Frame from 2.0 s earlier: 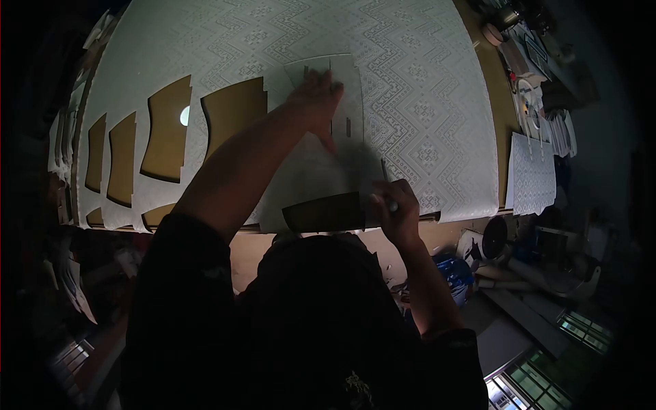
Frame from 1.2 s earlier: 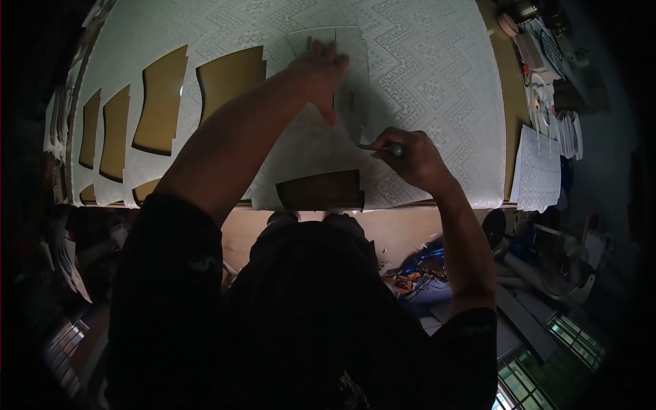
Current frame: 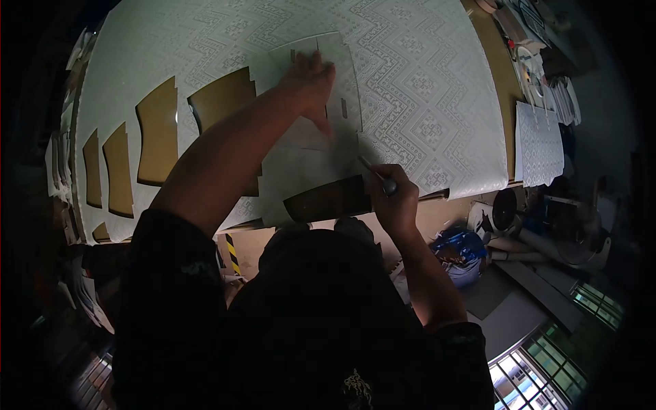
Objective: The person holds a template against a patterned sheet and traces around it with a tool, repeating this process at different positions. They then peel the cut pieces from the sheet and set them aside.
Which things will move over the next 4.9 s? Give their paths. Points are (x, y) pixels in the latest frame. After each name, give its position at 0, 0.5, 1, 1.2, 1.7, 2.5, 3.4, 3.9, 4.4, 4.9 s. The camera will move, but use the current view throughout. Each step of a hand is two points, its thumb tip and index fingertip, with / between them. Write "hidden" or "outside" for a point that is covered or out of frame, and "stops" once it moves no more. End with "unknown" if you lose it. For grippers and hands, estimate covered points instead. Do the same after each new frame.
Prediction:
metal cutting knife with grey handle: (376, 174) (374, 161) (369, 156) (371, 154) (389, 131) (388, 124) (385, 142) (381, 134) (366, 55) (367, 46)
right hand: (369, 177)/(372, 169) (368, 157)/(376, 157) (361, 153)/(368, 152) (364, 152)/(372, 149) (387, 138)/(386, 129) (385, 131)/(385, 124) (382, 143)/(385, 138) (374, 132)/(381, 130) (357, 57)/(366, 56) (365, 46)/(368, 43)

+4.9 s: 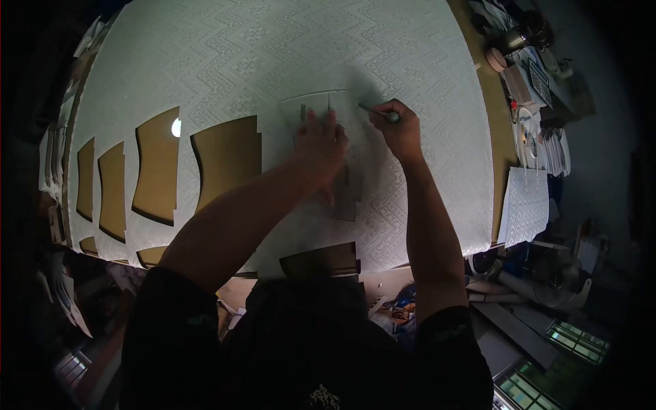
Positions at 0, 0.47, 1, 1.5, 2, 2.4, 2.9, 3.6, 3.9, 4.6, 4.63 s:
clear plastic template: (326, 154) (335, 148) (331, 152) (326, 154) (328, 146) (328, 137) (327, 140) (327, 148) (327, 154) (321, 144) (320, 145)
metal cutting knife with grey handle: (378, 112) (379, 98) (374, 113) (367, 98) (368, 78) (295, 84) (286, 81) (275, 110) (284, 135) (352, 72) (371, 80)
left hand: (324, 200)/(338, 129) (324, 201)/(338, 129) (322, 200)/(334, 134) (325, 201)/(340, 130) (324, 193)/(338, 132) (336, 156)/(339, 131) (350, 149)/(342, 135) (346, 155)/(346, 147) (348, 159)/(348, 145) (342, 159)/(335, 117) (336, 170)/(335, 122)
right hand: (376, 113)/(380, 108) (379, 106)/(377, 101) (366, 111)/(373, 107) (361, 96)/(368, 95) (368, 83)/(368, 78) (300, 91)/(296, 85) (285, 87)/(283, 82) (285, 114)/(280, 115) (293, 143)/(290, 140) (350, 75)/(342, 67) (369, 87)/(361, 77)

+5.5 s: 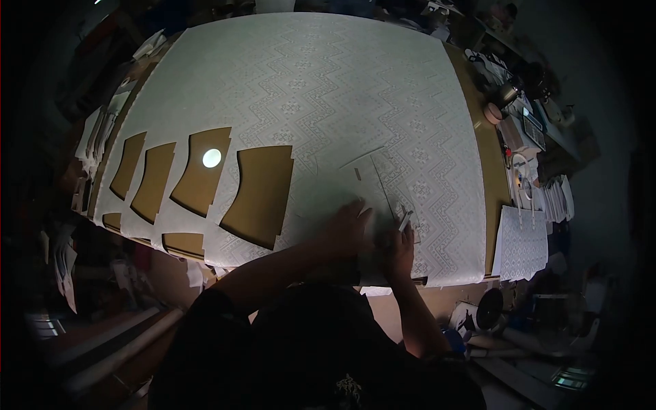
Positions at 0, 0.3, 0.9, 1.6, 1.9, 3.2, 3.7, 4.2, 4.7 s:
clear plastic template: (381, 197) (407, 209) (409, 215) (408, 213) stops
metal cutting knife with grey handle: (403, 223) (427, 241) (395, 233) hidden hidden (348, 226) (452, 255) (447, 245) (446, 247)
white patterned cut piece: (330, 200) (337, 198) (341, 178) (206, 203) (125, 139) hidden hidden hidden hidden
left hand: (368, 246)/(366, 208) (344, 216)/(327, 189) (330, 178)/(319, 169) (189, 203)/(192, 181) (107, 137)/(105, 116) (303, 235)/(310, 215) (388, 226)/(389, 202) (394, 218)/(397, 193) (398, 221)/(398, 192)
right hand: (379, 242)/(390, 223) (406, 252)/(420, 235) (376, 247)/(387, 228) (325, 230)/(328, 217) (329, 232)/(328, 214) (330, 246)/(336, 230) (428, 269)/(441, 256) (425, 260)/(437, 247) (421, 259)/(434, 246)

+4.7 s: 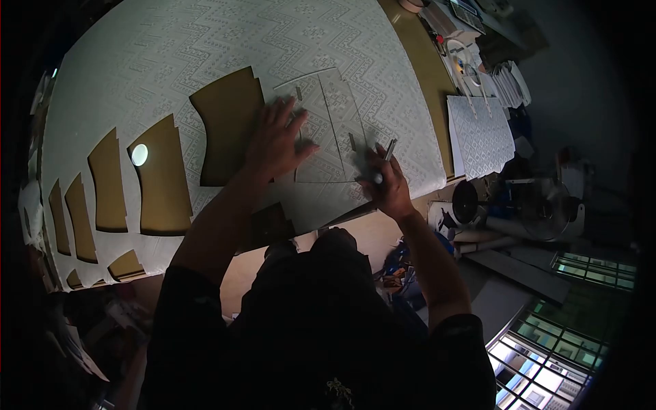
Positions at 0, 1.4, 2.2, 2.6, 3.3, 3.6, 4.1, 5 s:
metal cutting knife with grey handle: (386, 160) (389, 159) (389, 159) (390, 159) (408, 179) (395, 166) (394, 168) (390, 163)
right hand: (360, 183)/(371, 163) (363, 185)/(375, 161) (364, 183)/(376, 162) (363, 183)/(376, 162) (390, 189)/(394, 183) (374, 182)/(382, 170) (369, 186)/(381, 171) (367, 180)/(378, 167)

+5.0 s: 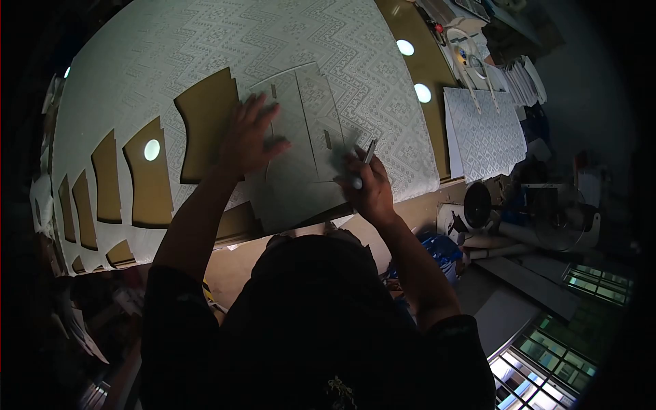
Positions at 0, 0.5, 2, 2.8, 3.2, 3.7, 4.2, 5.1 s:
metal cutting knife with grey handle: (366, 162) (367, 162) (367, 162) (383, 182) (381, 187) (365, 201) (382, 179) (389, 157)
right hand: (342, 180)/(352, 167) (340, 182)/(350, 167) (340, 181)/(352, 168) (362, 192)/(365, 185) (362, 198)/(364, 191) (349, 217)/(349, 213) (362, 192)/(365, 184) (371, 172)/(374, 158)

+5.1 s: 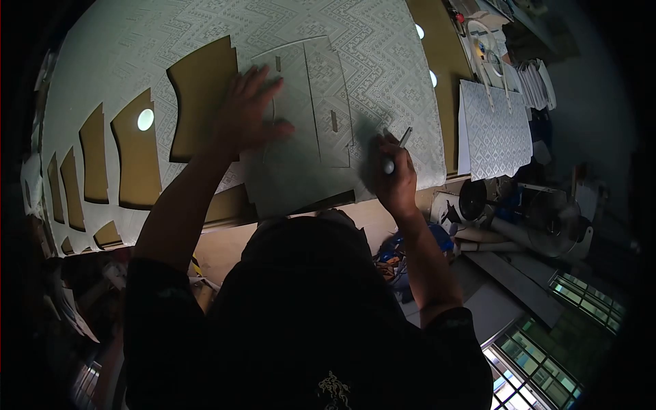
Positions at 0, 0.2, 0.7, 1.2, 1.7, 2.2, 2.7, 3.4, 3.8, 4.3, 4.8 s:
metal cutting knife with grey handle: (400, 148) (398, 147) (364, 147) (366, 149) (366, 149) (365, 147) (365, 147) (384, 178) (375, 167) (370, 168) (276, 176)
left hand: (289, 130)/(278, 81) (289, 131)/(279, 81) (290, 130)/(279, 81) (290, 129)/(280, 80) (290, 130)/(278, 81) (296, 118)/(291, 79) (311, 149)/(323, 74) stops
right hand: (378, 161)/(384, 147) (380, 158)/(382, 147) (337, 174)/(347, 156) (339, 172)/(346, 159) (339, 170)/(348, 159) (340, 170)/(348, 157) (340, 170)/(349, 154) (379, 185)/(379, 174) (371, 175)/(372, 165) (367, 173)/(364, 168) (281, 189)/(277, 180)

